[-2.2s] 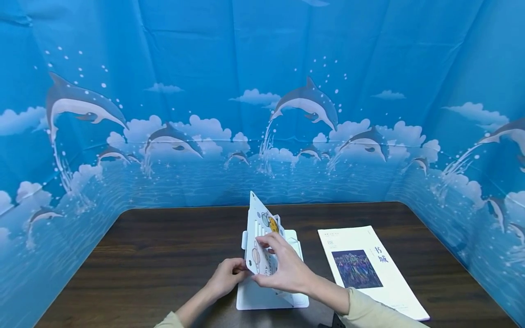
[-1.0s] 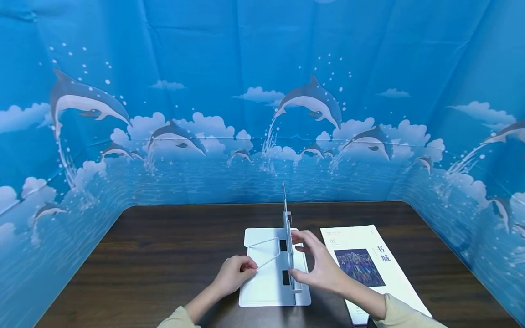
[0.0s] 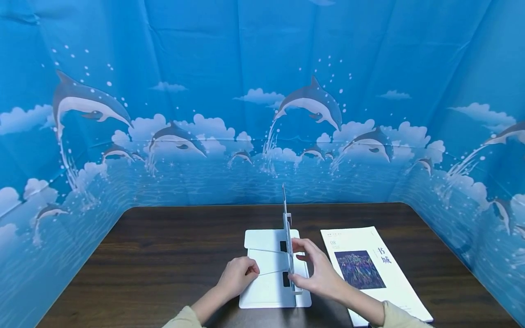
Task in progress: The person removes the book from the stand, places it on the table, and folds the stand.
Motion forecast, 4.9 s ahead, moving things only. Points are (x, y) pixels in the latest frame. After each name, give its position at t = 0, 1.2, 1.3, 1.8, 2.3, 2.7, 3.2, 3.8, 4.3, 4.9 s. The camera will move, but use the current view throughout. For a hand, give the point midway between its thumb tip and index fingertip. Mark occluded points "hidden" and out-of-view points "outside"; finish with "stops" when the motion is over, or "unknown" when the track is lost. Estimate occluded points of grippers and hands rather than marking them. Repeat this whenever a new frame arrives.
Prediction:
white folding book stand with space cartoons: (279, 259) (276, 258) (276, 259) (273, 256) (270, 255) (269, 255) (268, 255) (263, 258) (260, 261) (260, 264)
left hand: (251, 274) (247, 251) (247, 249) (248, 247) (246, 249) (246, 253) (237, 255) (220, 266) (212, 275) (208, 288)
right hand: (281, 257) (277, 264) (276, 264) (269, 266) (264, 268) (262, 270) (261, 274) (261, 282) (260, 285) (260, 289)

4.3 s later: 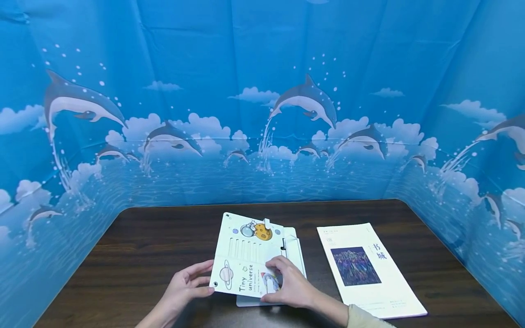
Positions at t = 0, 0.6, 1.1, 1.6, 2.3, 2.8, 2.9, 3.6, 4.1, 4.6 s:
left hand: (209, 275) (205, 287) stops
right hand: (257, 283) (257, 287) (257, 285) (258, 283) (269, 264) (291, 264) (292, 266) (290, 270) (288, 271) (286, 272)

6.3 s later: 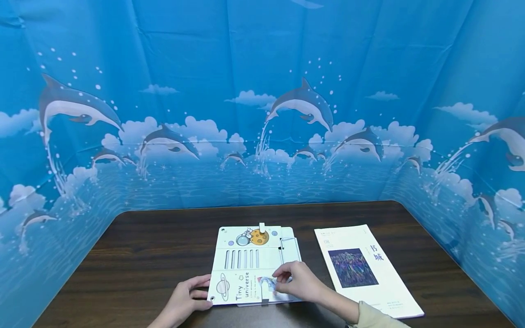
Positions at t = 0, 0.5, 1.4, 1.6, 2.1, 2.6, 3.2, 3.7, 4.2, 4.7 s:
right hand: (268, 284) (260, 294) (260, 284) (260, 265) (262, 237) (259, 232) (258, 228) (256, 231) (257, 230) (271, 233)

